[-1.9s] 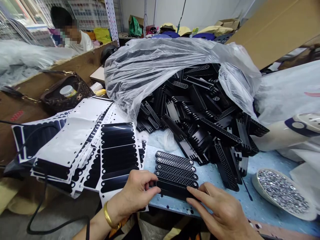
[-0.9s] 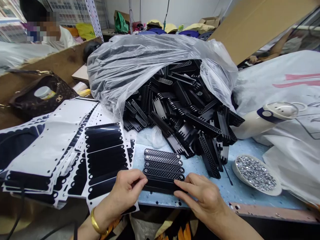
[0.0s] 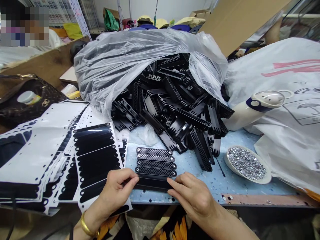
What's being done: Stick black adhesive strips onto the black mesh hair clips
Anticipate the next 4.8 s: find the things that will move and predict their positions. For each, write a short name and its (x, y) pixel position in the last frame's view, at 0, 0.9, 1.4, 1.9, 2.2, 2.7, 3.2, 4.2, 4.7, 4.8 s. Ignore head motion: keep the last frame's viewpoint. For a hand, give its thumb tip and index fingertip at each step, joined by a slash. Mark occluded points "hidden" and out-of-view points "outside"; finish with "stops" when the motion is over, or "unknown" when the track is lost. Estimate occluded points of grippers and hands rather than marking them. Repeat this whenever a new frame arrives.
black mesh hair clip: (154, 185) (158, 187) (165, 187) (165, 188) (165, 188) (159, 187) (164, 188) stops
glossy black adhesive strip: (154, 182) (158, 184) (165, 185) (165, 186) (165, 185) (159, 184) (164, 185) stops
thin black pick tool: (221, 167) (221, 167) (221, 167) (223, 172) (216, 178) (209, 189) (195, 208) (190, 200) stops
left hand: (136, 176)/(136, 186) (137, 178)/(138, 181) (163, 191)/(168, 195) (162, 188)/(168, 194) (162, 188)/(163, 196) (182, 235)/(177, 223) (171, 202)/(172, 200) (166, 187)/(164, 197) stops
right hand: (174, 186)/(165, 179) (184, 190)/(180, 181) (214, 183)/(217, 193) (225, 172)/(221, 173) (224, 180)/(222, 187) unknown

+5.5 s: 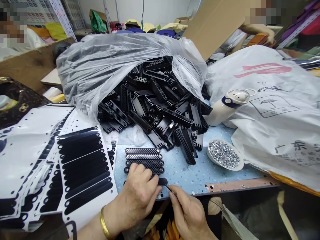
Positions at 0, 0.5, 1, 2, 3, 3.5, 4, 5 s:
black mesh hair clip: (150, 183) (150, 182) (151, 183) (147, 189) (145, 188) (146, 187) (147, 186) (140, 186)
glossy black adhesive strip: (150, 181) (150, 180) (151, 181) (148, 183) (143, 183) (144, 182) (145, 182) (141, 184)
thin black pick tool: (171, 191) (172, 191) (208, 170) (195, 172) stops
left hand: (158, 183)/(156, 188) (156, 181)/(155, 190) (157, 182)/(156, 191) (134, 184)/(138, 192) (126, 184)/(131, 179) (128, 191)/(134, 178) (128, 188)/(131, 186) (128, 188)/(131, 186)
right hand: (173, 194)/(166, 188) (174, 195)/(165, 189) (207, 170)/(206, 162) (160, 176)/(168, 185) (157, 178)/(164, 192) (159, 177)/(164, 190) (159, 181)/(162, 176) (152, 180)/(146, 180)

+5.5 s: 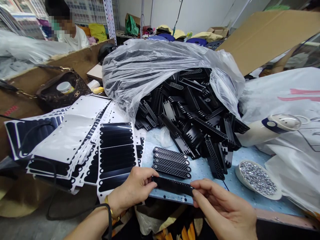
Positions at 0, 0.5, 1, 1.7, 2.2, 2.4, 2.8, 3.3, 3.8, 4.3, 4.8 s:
black mesh hair clip: (173, 187) (173, 188) (173, 189) (176, 189) stops
left hand: (154, 185)/(160, 181) (154, 185)/(160, 181) (154, 184)/(158, 182) (158, 179)/(161, 182) (157, 179)/(162, 181) (157, 179)/(162, 181) (173, 199)/(184, 195) (171, 197)/(179, 190) (169, 197)/(181, 192) stops
right hand: (193, 189)/(189, 186) (195, 190)/(190, 188) (197, 185)/(191, 184) (200, 187)/(194, 188) (197, 188)/(192, 189) (196, 189)/(190, 188) (197, 189)/(189, 188) (195, 187)/(192, 187) (196, 187)/(194, 196) (195, 188)/(191, 194) (197, 188)/(195, 198)

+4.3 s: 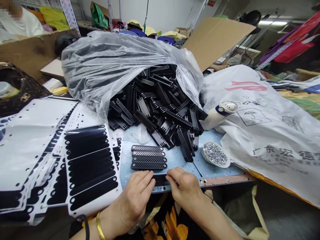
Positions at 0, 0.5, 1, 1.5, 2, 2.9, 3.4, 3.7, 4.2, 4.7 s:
black mesh hair clip: (155, 181) (155, 181) (155, 181) (154, 181) (154, 181) (155, 177) (155, 175) stops
glossy black adhesive strip: (155, 179) (155, 179) (155, 178) (154, 178) (154, 178) (155, 175) (155, 173) stops
white backing sheet of black strips: (91, 169) (91, 169) (91, 169) (91, 169) (91, 169) (91, 169) (91, 169) (91, 169) (95, 175) (84, 176)
left hand: (147, 190)/(158, 182) (146, 191)/(159, 182) (146, 192)/(158, 182) (145, 190)/(158, 181) (145, 190)/(159, 181) (145, 189)/(160, 181) (104, 194)/(113, 189) unknown
right hand: (171, 174)/(168, 180) (171, 174)/(171, 184) (171, 173)/(169, 180) (170, 173)/(170, 181) (169, 172)/(168, 181) (178, 166)/(172, 176) (174, 171)/(170, 179) (154, 175)/(153, 174) (150, 167)/(156, 177) (104, 195)/(101, 195)

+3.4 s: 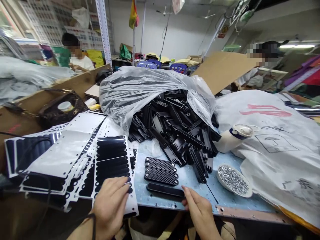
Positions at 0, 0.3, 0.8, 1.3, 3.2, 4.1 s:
glossy black adhesive strip: (115, 193) (115, 193) (115, 193) (112, 193) (162, 187) (175, 182)
right hand: (185, 189)/(182, 198) (166, 187)/(165, 189) (162, 179)/(167, 192) (122, 197)/(119, 196) (177, 196)/(173, 183) (189, 190)/(187, 188)

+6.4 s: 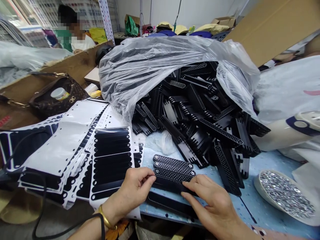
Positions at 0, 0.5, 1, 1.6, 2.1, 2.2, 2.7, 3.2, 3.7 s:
glossy black adhesive strip: (170, 186) (171, 185) (171, 185) (172, 185) (173, 186) (174, 187) (177, 188) stops
black mesh hair clip: (170, 189) (171, 188) (170, 188) (171, 188) (173, 189) (173, 190) (176, 191) stops
right hand: (187, 186)/(180, 184) (187, 184)/(180, 181) (187, 189)/(180, 192) (189, 188)/(186, 191) (186, 190)/(185, 188) (187, 189)/(185, 188) (190, 195)/(186, 193) (187, 193)/(185, 190) (188, 196)/(186, 189)

